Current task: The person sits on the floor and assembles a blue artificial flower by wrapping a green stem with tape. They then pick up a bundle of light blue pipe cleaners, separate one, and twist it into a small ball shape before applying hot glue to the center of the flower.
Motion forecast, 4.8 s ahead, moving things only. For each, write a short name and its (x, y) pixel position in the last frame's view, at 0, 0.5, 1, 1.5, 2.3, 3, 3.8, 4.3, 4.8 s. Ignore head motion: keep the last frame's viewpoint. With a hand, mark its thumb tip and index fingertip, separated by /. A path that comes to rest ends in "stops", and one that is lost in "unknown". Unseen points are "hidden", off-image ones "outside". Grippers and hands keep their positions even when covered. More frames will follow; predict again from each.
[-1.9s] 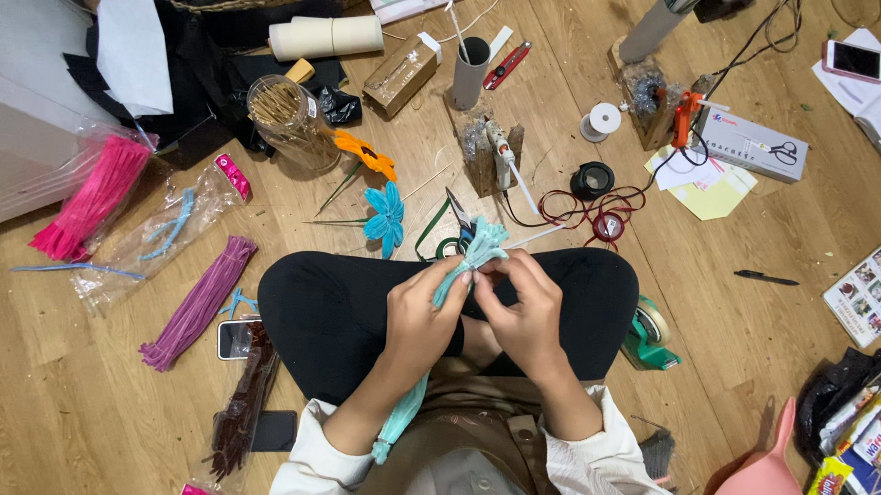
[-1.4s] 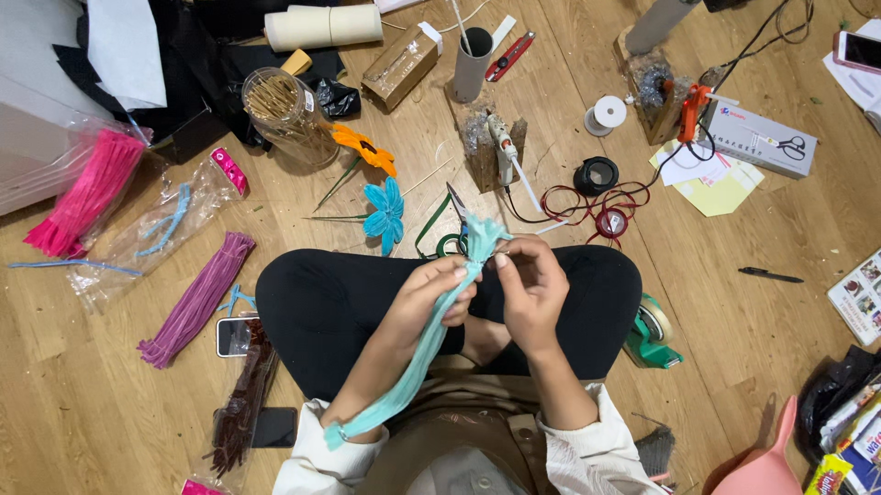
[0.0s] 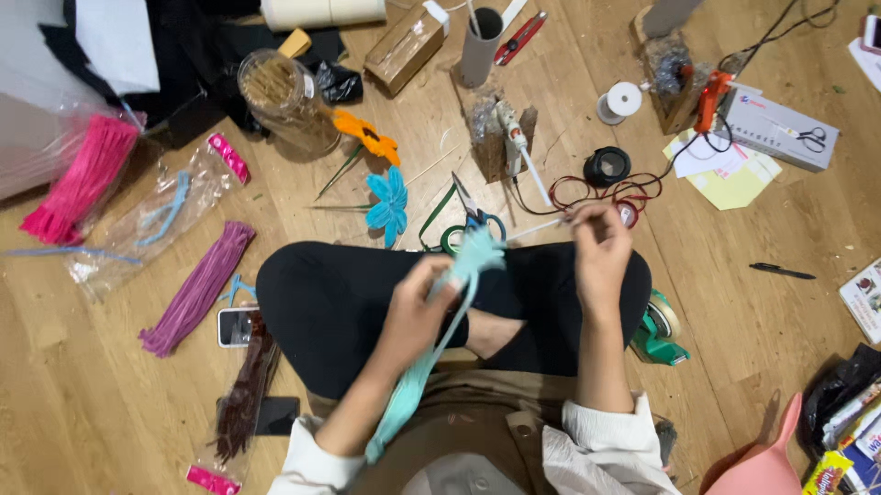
bundle of light blue pipe cleaners: (425, 357) (423, 318) (335, 284) (133, 362) (188, 247) stops
single light blue pipe cleaner: (458, 313) (436, 313) (544, 251) (714, 242) (365, 299) (184, 276) (286, 228) (307, 292) (314, 224)
left hand: (455, 293)/(460, 282) (430, 258)/(436, 260) (265, 256)/(279, 241) (50, 359)/(48, 379) (288, 313)/(297, 309) (296, 298)/(301, 301) (384, 286)/(394, 283) (420, 291)/(419, 286) (422, 287)/(422, 283)
right hand: (574, 225)/(574, 226) (453, 295)/(438, 297) (554, 254)/(536, 260) (733, 238)/(730, 251) (392, 297)/(389, 308) (355, 293)/(344, 283) (420, 303)/(407, 299) (437, 291)/(433, 285) (450, 285)/(439, 281)

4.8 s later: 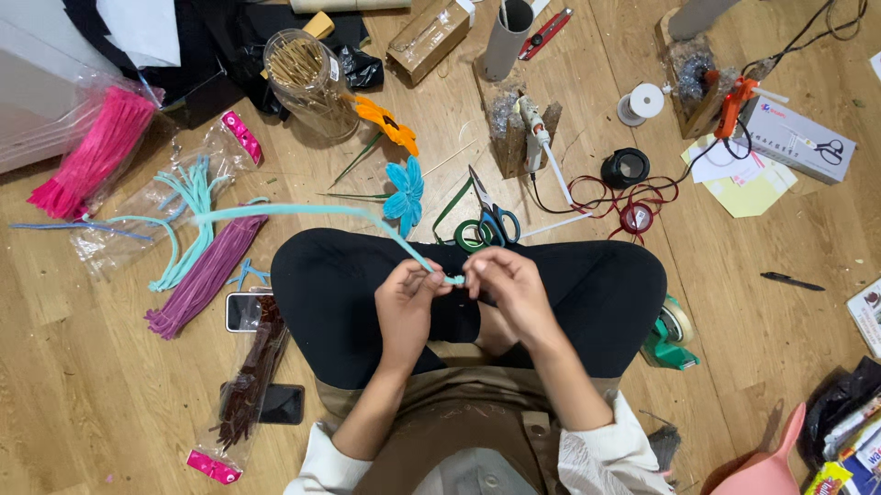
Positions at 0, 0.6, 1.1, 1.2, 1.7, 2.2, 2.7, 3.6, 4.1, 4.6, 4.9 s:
single light blue pipe cleaner: (337, 210) (430, 197) (383, 212) (428, 209) (364, 232) (448, 216) (445, 209) (399, 218) (390, 214) (409, 227) (450, 234)
left hand: (442, 279)/(442, 275) (455, 276)/(451, 268) (458, 275)/(451, 268) (459, 277)/(453, 270) (464, 270)/(458, 266) (462, 276)/(468, 276) (459, 269)/(464, 268) (450, 263)/(455, 261) (463, 269)/(465, 266) (469, 264)/(470, 261) (480, 267)/(478, 262)
right hand: (471, 278)/(460, 274) (471, 275)/(467, 280) (473, 275)/(469, 275) (470, 281)/(466, 283) (480, 274)/(473, 270) (480, 290)/(475, 291) (489, 278)/(476, 277) (493, 263)/(479, 260) (479, 271)/(476, 272) (492, 263)/(483, 261) (488, 264)/(485, 265)

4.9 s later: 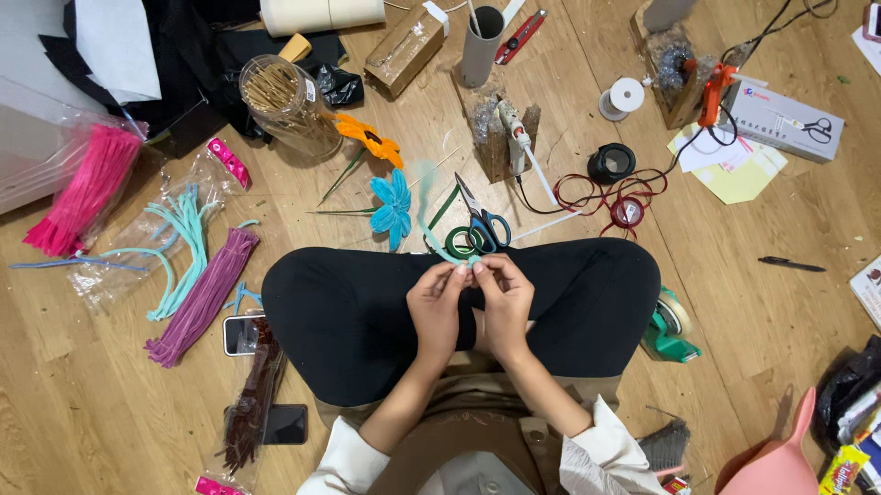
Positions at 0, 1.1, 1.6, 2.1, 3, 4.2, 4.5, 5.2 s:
single light blue pipe cleaner: (434, 243) (448, 267) (444, 268) (429, 250) (437, 261) (445, 265) (459, 282) (449, 260)
left hand: (465, 274)/(464, 269) (466, 301)/(466, 296) (466, 280)/(467, 278) (465, 295)/(466, 289) (466, 284)/(467, 281) (457, 280)/(462, 294) (464, 309)/(464, 317) (472, 280)/(474, 273)
right hand: (473, 270)/(470, 272) (476, 300)/(475, 301) (473, 276)/(471, 276) (475, 295)/(471, 292) (475, 283)/(471, 277) (469, 287)/(471, 286) (471, 308)/(469, 309) (482, 279)/(479, 279)

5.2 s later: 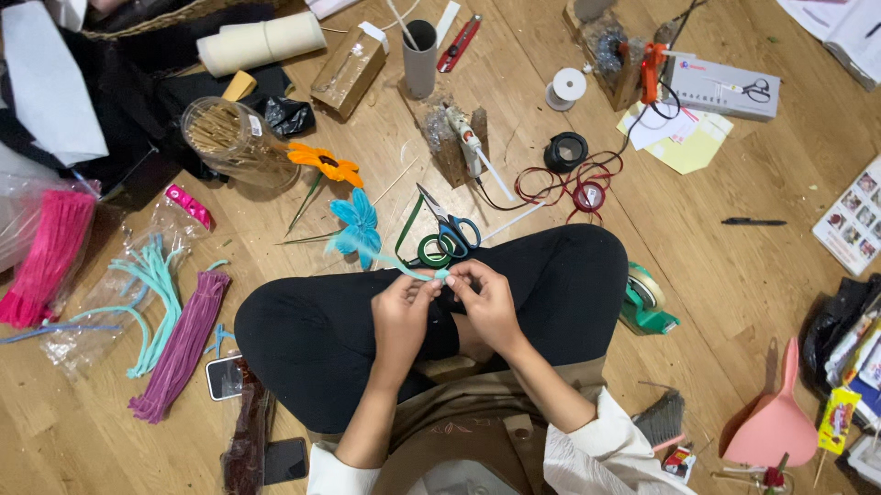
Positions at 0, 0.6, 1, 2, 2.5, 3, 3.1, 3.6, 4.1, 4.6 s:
single light blue pipe cleaner: (413, 272) (438, 297) (440, 313) (438, 306) (442, 291) (443, 293) (443, 293) (442, 292) (444, 288) (446, 296)
left hand: (437, 288)/(439, 282) (455, 327)/(454, 330) (441, 331)/(443, 334) (437, 313)/(443, 307) (440, 299)/(441, 294) (442, 298)/(441, 294) (444, 301)/(443, 295) (438, 296)/(436, 294) (437, 291)/(437, 289) (449, 304)/(448, 301)
right hand: (449, 285)/(446, 286) (451, 292)/(434, 283) (440, 306)/(442, 309) (443, 310)/(439, 306) (450, 296)/(447, 289) (447, 299)/(448, 289) (450, 300)/(450, 291) (455, 302)/(451, 291) (452, 292)/(452, 285) (453, 305)/(448, 302)

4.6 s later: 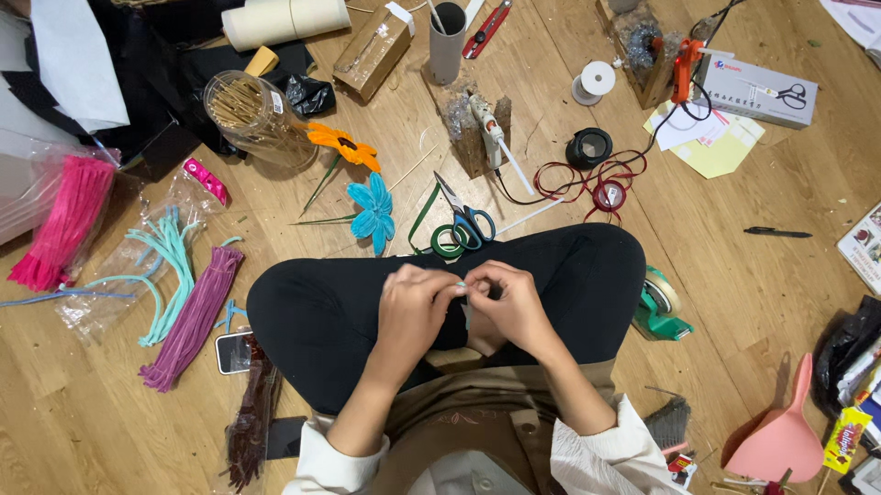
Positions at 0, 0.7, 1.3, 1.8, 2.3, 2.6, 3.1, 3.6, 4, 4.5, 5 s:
left hand: (463, 295)/(462, 291) (450, 271)/(452, 269) (461, 281)/(467, 277) (454, 284)/(454, 282) (442, 289)/(443, 289) (441, 290)/(441, 288) (456, 295)/(458, 283) (452, 287)/(454, 283) (452, 279)/(452, 275) (455, 285)/(460, 271) (458, 285)/(461, 283)
right hand: (467, 296)/(462, 292) (468, 279)/(464, 273) (474, 286)/(468, 279) (471, 290)/(465, 281) (461, 287)/(454, 281) (459, 290)/(456, 283) (464, 297)/(457, 291) (473, 295)/(464, 290) (466, 287)/(460, 280) (469, 292)/(465, 286) (476, 294)/(469, 283)

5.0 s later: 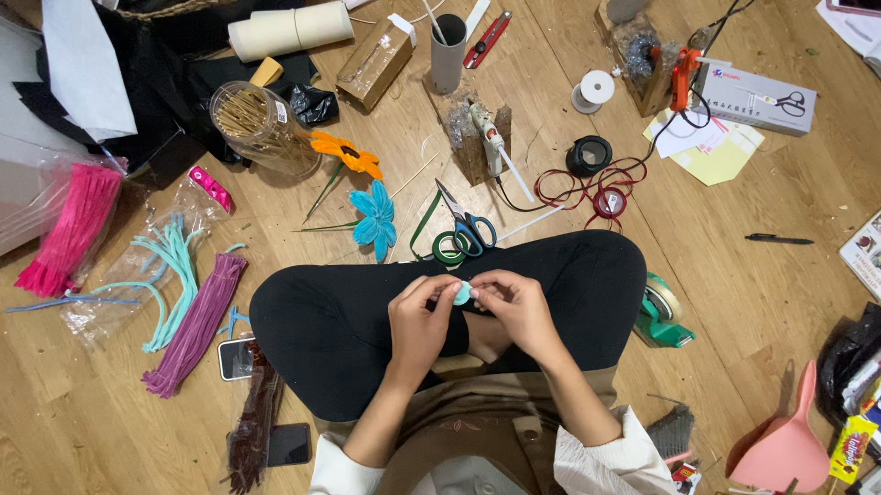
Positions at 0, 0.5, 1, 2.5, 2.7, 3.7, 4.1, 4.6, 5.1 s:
single light blue pipe cleaner: (461, 293) (458, 288) (464, 295) (461, 299) (463, 298) (451, 274) (439, 270) (334, 228) hidden
left hand: (459, 290)/(462, 288) (446, 289)/(450, 283) (458, 300)/(460, 293) (456, 303)/(459, 297) (460, 304)/(461, 291) (445, 280)/(444, 273) (429, 273)/(427, 270) (335, 235)/(334, 230) (356, 247)/(358, 243)
right hand: (476, 299)/(470, 288) (470, 295)/(464, 284) (470, 302)/(472, 288) (470, 304)/(467, 295) (473, 300)/(470, 298) (460, 282)/(458, 272) (459, 276)/(451, 266) (484, 178)/(508, 162) (495, 163)/(507, 150)

